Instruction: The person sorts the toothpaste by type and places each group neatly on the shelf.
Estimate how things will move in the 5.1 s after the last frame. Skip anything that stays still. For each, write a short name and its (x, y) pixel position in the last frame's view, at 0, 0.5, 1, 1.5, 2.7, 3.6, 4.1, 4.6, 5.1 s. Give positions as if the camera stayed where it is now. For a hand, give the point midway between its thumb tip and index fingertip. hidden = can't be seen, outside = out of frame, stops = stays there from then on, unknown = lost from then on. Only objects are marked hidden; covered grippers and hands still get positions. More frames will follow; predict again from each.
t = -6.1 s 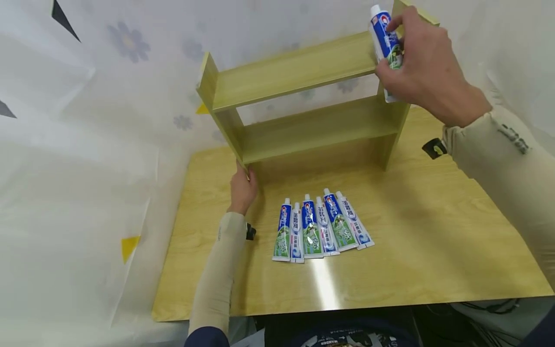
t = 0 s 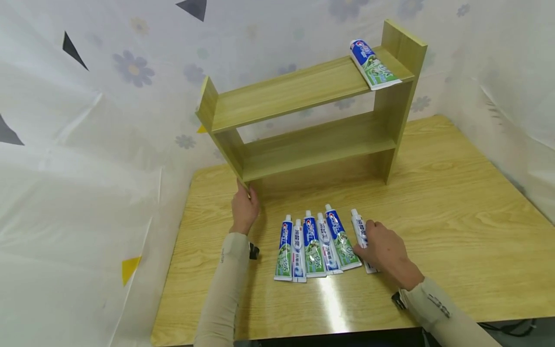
slim white toothpaste tube: (362, 239) (366, 242) (368, 239) (367, 226) (371, 175) (363, 137) (363, 127) stops
right hand: (366, 240) (368, 244) (373, 241) (372, 230) (379, 181) (371, 145) (370, 135) unknown

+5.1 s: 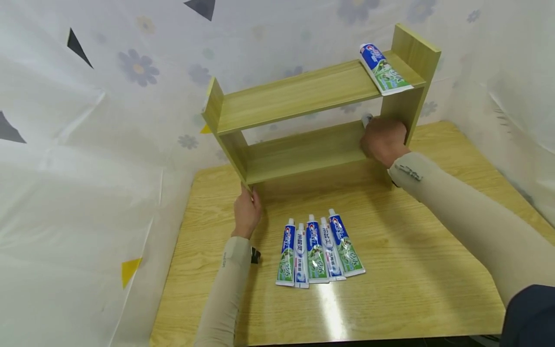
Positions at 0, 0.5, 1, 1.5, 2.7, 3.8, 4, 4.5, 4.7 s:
right hand: (376, 142) (375, 138) (378, 132) (375, 145) (342, 217) (340, 230) stops

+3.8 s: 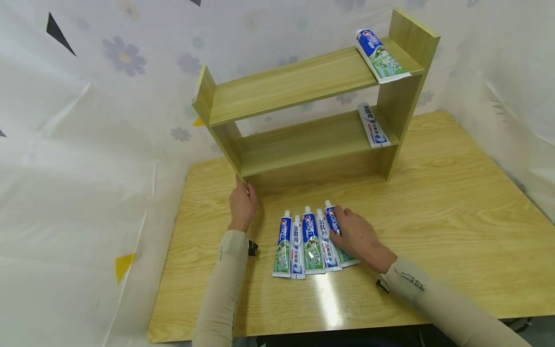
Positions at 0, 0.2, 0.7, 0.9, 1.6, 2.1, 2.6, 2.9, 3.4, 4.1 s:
blue and green toothpaste tube: (340, 233) (340, 234) (341, 233) (340, 233) (342, 234) (341, 231) (342, 214) (345, 195) (346, 175) (354, 110)
right hand: (336, 222) (336, 222) (337, 222) (336, 222) (338, 222) (337, 219) (340, 203) (343, 185) (344, 162) (354, 99)

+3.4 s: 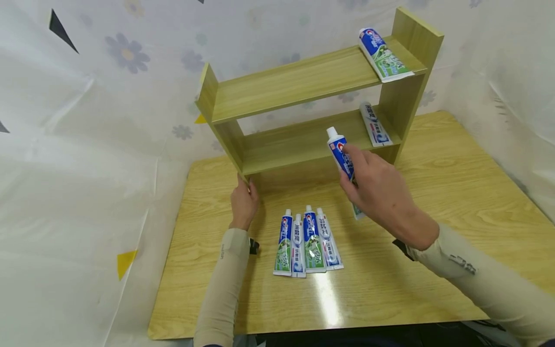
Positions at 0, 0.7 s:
blue and green toothpaste tube: (349, 173) (358, 109)
right hand: (346, 161) (357, 97)

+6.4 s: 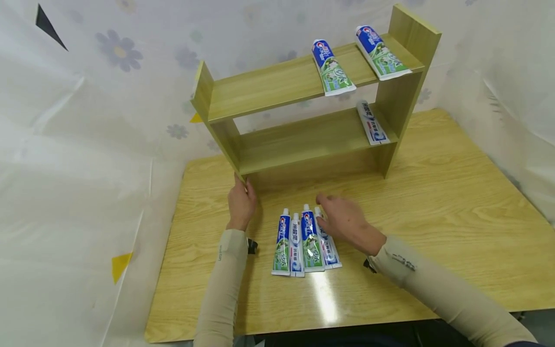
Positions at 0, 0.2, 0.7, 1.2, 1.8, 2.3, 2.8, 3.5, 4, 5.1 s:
slim white toothpaste tube: (326, 239) (326, 239) (326, 240) (328, 240) (332, 241) (334, 241) (338, 232) (342, 220) (342, 205) (346, 176)
right hand: (320, 212) (320, 216) (320, 223) (321, 223) (321, 222) (325, 222) (331, 215) (336, 203) (337, 189) (343, 158)

